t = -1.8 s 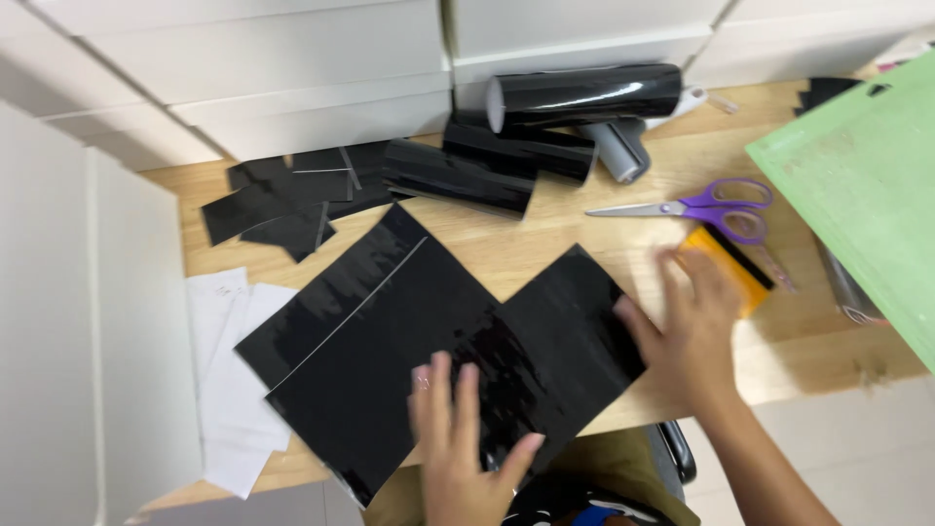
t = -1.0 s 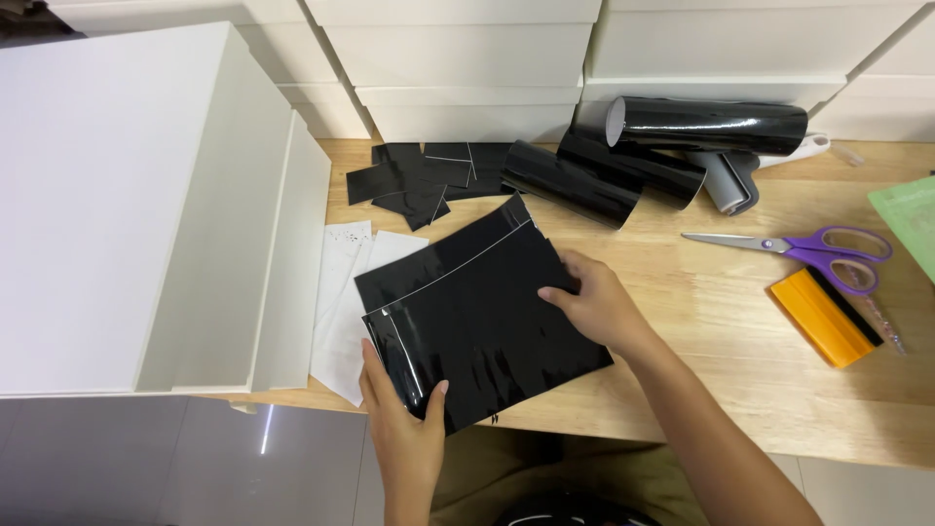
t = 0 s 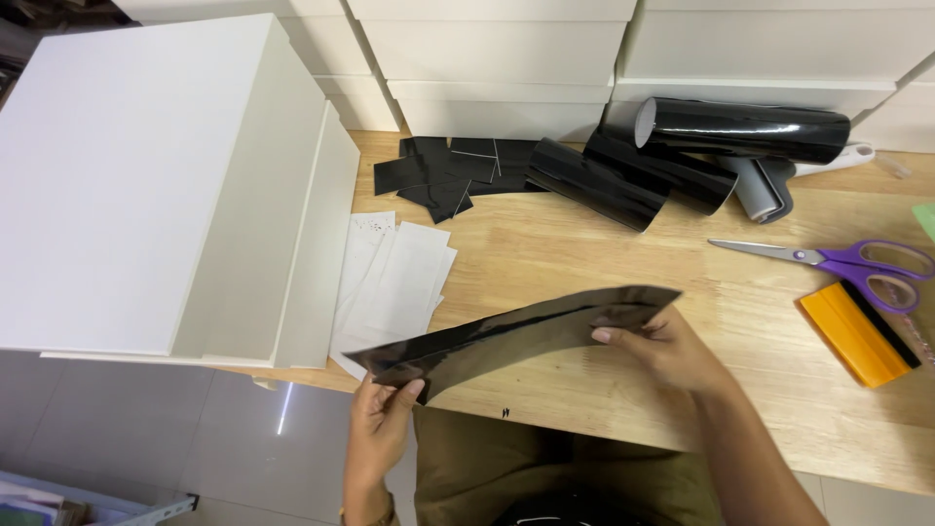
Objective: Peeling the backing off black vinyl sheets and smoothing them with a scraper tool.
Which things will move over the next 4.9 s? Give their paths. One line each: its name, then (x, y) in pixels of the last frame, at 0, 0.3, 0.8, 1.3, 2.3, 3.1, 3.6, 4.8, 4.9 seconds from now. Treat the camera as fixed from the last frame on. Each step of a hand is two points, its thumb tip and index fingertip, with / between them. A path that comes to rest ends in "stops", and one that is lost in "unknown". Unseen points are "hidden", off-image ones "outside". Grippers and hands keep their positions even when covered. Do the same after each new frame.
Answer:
stack of black vinyl sheets: (514, 339) (516, 399) (439, 301) (447, 288) stops
curled glossy black vinyl sheet: (596, 186) (596, 186) (596, 186) (599, 185) (640, 354) (616, 321) (620, 323) stops
left hand: (418, 384)/(417, 368) (418, 422)/(433, 405) (435, 387)/(425, 393) (419, 388)/(430, 401) (609, 394)/(619, 361) (601, 413)/(626, 366) (617, 403)/(624, 373) (592, 356)/(606, 376) (601, 361)/(607, 374)
right hand: (599, 337)/(585, 322) (607, 362)/(589, 354) (480, 236)/(460, 201) (598, 217)/(608, 157) (710, 372)/(642, 366) (643, 284)/(630, 285) (634, 436)/(632, 385) (659, 383)/(663, 378) (672, 381)/(666, 382)

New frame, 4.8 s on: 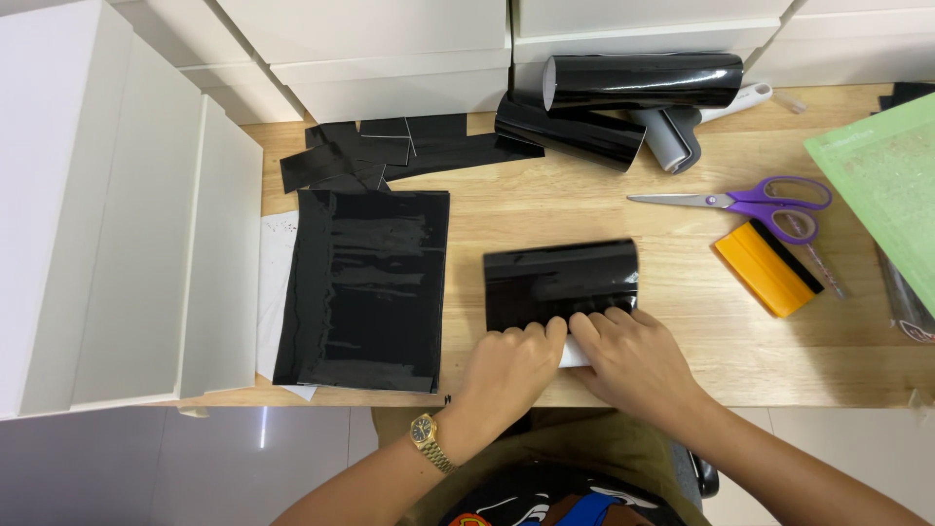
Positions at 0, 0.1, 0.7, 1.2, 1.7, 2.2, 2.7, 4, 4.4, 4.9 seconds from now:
curled glossy black vinyl sheet: (561, 297) (561, 296) (579, 295) (578, 304) (581, 307) (583, 324) (564, 345) (576, 358) (570, 361) (565, 344)
left hand: (525, 336)/(539, 354) (535, 338)/(542, 351) (563, 334)/(572, 338) (547, 356)/(547, 345) (546, 324)/(548, 334) (549, 317)/(550, 328) (539, 344)/(540, 337) (563, 377)/(553, 354) (557, 377)/(548, 366) (572, 381)/(560, 367)
right hand: (593, 352)/(594, 347) (605, 348)/(598, 350) (603, 353)/(606, 346) (598, 345)/(596, 347) (601, 345)/(598, 333) (597, 349)/(593, 333) (591, 336)/(588, 329) (576, 382)/(580, 343) (591, 373)/(594, 346) (580, 307)/(595, 319)

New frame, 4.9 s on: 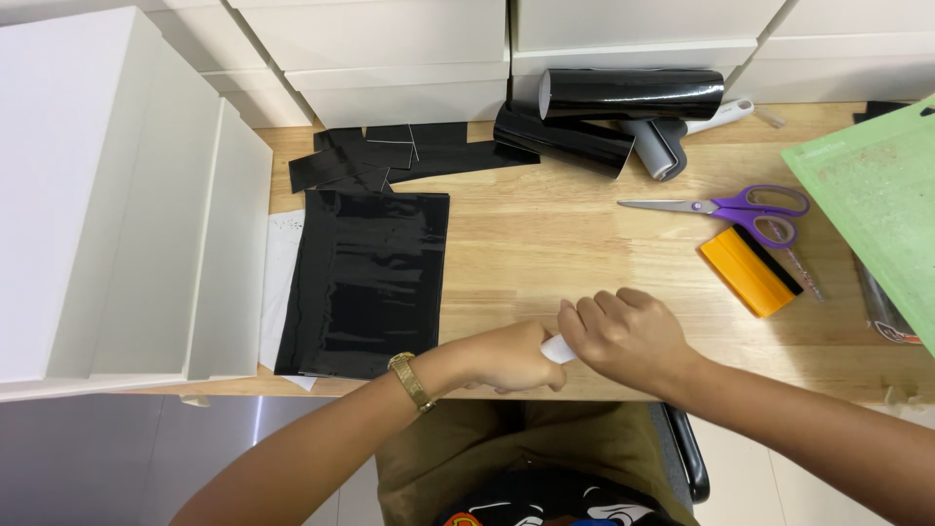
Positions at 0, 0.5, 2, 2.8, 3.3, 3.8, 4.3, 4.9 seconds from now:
curled glossy black vinyl sheet: (557, 349) (559, 347) (570, 342) (575, 329) (594, 342) (582, 374) (598, 330) (567, 316)
left hand: (563, 385)/(552, 373) (584, 377)/(562, 378) (603, 373)/(579, 371) (574, 333)/(555, 337) (571, 323)/(562, 340) (567, 381)/(564, 382) (607, 368)/(590, 329) (541, 340)/(552, 337)
right hand: (571, 315)/(585, 327) (565, 300)/(584, 324) (572, 293)/(591, 316) (597, 326)/(598, 319) (603, 344)/(611, 339) (615, 357)/(613, 367) (627, 288)/(625, 210) (574, 358)/(571, 351)

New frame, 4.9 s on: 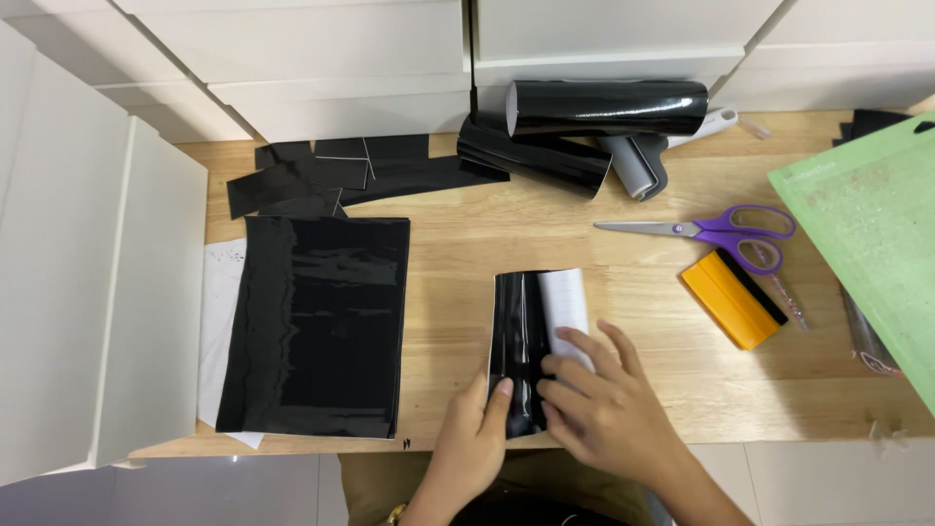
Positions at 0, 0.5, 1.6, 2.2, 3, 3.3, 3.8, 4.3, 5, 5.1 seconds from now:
curled glossy black vinyl sheet: (538, 351) (550, 344) (555, 375) (576, 413) (545, 321) (547, 319) (549, 318) (556, 316) stops
left hand: (508, 379)/(522, 371) (465, 367)/(448, 302) (541, 383)/(513, 312) (544, 456)/(603, 418) (629, 455)/(618, 433) (625, 454)/(614, 432) (629, 454)/(607, 433) (609, 437)/(606, 433) stops
right hand: (545, 401)/(541, 392) (633, 393)/(616, 380) (647, 443)/(643, 427) (681, 375)/(697, 375) (627, 437)/(617, 441) (625, 438)/(612, 442) (620, 440)/(611, 445) (617, 442)/(606, 449) (615, 436)/(629, 426) (616, 436)/(630, 427)

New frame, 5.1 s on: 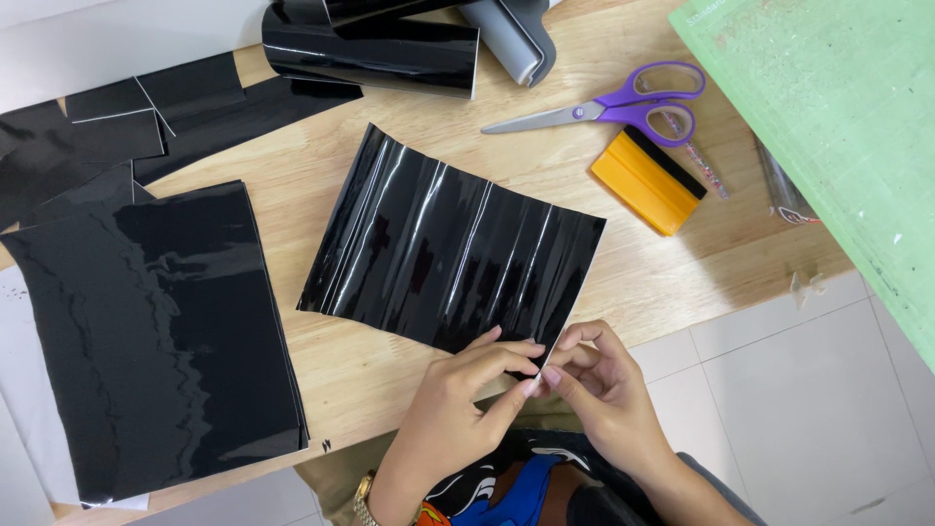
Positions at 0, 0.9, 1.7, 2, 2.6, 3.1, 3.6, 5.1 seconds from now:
orange scraper: (647, 180) (647, 180) (647, 180) (647, 180) (647, 180) (647, 180) (647, 184) (545, 136)
curled glossy black vinyl sheet: (454, 254) (466, 297) (440, 298) (407, 298) (449, 301) (547, 228) (494, 274) (453, 292)
left hand: (535, 384)/(539, 377) (344, 300)/(336, 264) (295, 335)/(274, 315) (209, 404)/(182, 379) (384, 442)/(458, 322) (441, 358)/(436, 304) (444, 353)/(442, 299) (462, 387)/(475, 372)
right hand: (547, 371)/(560, 356) (609, 359)/(592, 354) (514, 316)/(521, 259) (513, 309)/(520, 252) (578, 260)/(563, 231) (646, 199)/(654, 162) (612, 215)/(618, 185) (517, 150)/(549, 94)

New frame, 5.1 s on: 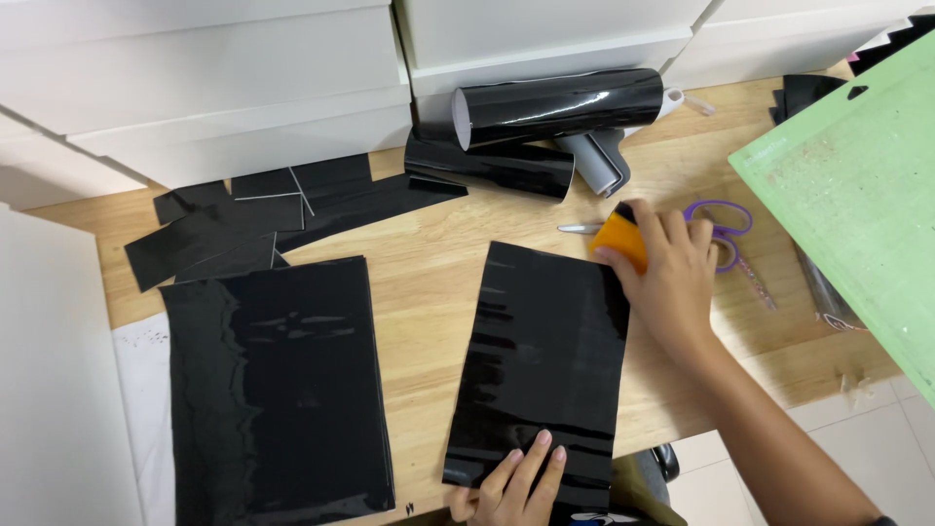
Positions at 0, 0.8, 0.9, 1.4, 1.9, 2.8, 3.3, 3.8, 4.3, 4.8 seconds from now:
orange scraper: (622, 240) (538, 407) (533, 378) (573, 276) (510, 246) (587, 241) (702, 299) stops
curled glossy black vinyl sheet: (541, 373) (546, 373) (542, 375) (537, 372) (544, 383) (536, 368) (521, 371) (528, 380) (537, 433) (564, 510)
left hand: (550, 466)/(562, 451) (553, 480)/(558, 463) (547, 481)/(557, 462) (539, 476)/(560, 462) (549, 468)/(564, 463) (542, 470)/(561, 456) (578, 483)/(577, 472) (603, 500)/(599, 490) (677, 522)/(678, 480) outside
right hand: (599, 250)/(630, 207) (526, 428)/(524, 365) (522, 402)/(526, 342) (557, 283)/(587, 228) (497, 264)/(511, 205) (567, 247)/(587, 196) (692, 377)/(694, 379) (652, 476)/(633, 456) (682, 513)/(687, 491) outside

